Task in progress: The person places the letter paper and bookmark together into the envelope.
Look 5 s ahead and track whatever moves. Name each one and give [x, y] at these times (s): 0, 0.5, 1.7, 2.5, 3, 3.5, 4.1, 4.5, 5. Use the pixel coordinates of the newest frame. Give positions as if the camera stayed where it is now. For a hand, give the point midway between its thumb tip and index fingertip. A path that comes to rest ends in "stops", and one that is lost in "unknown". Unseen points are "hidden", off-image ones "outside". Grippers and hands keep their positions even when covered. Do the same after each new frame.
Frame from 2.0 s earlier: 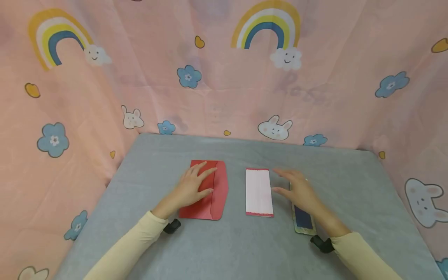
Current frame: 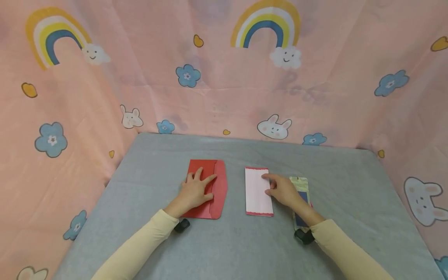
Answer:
right hand: [270, 183] [266, 181] [227, 177] [227, 177] [227, 178] [228, 178] [228, 176] [235, 174] [253, 175]

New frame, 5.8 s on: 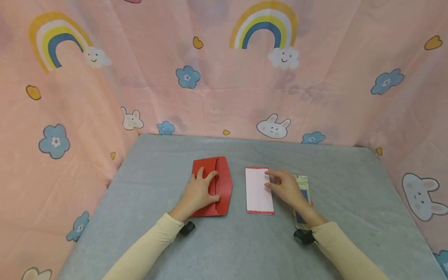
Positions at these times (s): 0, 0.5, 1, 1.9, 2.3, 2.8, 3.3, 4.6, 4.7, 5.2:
folded white letter paper with red edges: [259, 191] [259, 191] [259, 191] [260, 190] [260, 189] [260, 190] [260, 190] [256, 183] [255, 181] [248, 179]
right hand: [272, 179] [271, 183] [272, 183] [270, 183] [269, 183] [270, 184] [272, 183] [269, 175] [268, 174] [261, 171]

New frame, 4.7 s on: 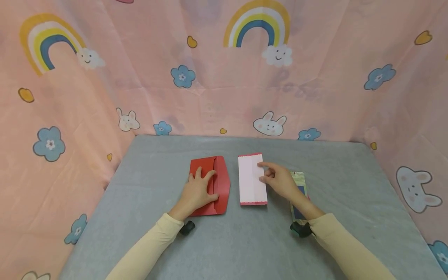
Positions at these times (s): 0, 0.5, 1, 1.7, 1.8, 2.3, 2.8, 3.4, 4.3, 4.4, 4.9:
folded white letter paper with red edges: [252, 179] [245, 177] [238, 176] [233, 177] [233, 177] [231, 177] [230, 176] [228, 177] [224, 179] stops
right hand: [265, 172] [258, 169] [251, 167] [245, 169] [244, 169] [243, 169] [242, 167] [240, 169] [236, 170] stops

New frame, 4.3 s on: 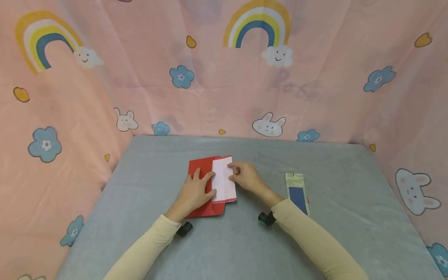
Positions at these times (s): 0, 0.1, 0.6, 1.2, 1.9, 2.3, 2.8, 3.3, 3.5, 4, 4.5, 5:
right hand: [234, 171] [234, 172] [233, 174] [232, 173] [230, 172] [229, 173] [227, 172] [225, 173] [225, 173] [224, 173] stops

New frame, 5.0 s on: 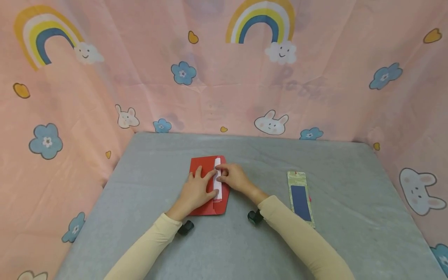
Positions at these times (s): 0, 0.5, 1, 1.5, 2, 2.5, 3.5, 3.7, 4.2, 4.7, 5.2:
right hand: [223, 173] [224, 169] [228, 169] [227, 171] [226, 171] [225, 171] [223, 171] [223, 171] [225, 170] [233, 169] [252, 170]

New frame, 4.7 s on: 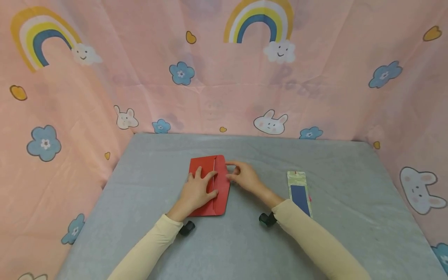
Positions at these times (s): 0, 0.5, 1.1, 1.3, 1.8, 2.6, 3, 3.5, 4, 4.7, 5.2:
right hand: [232, 169] [252, 170] [281, 171] [291, 172] [302, 178] [301, 185] [303, 186] [303, 183] [300, 182] stops

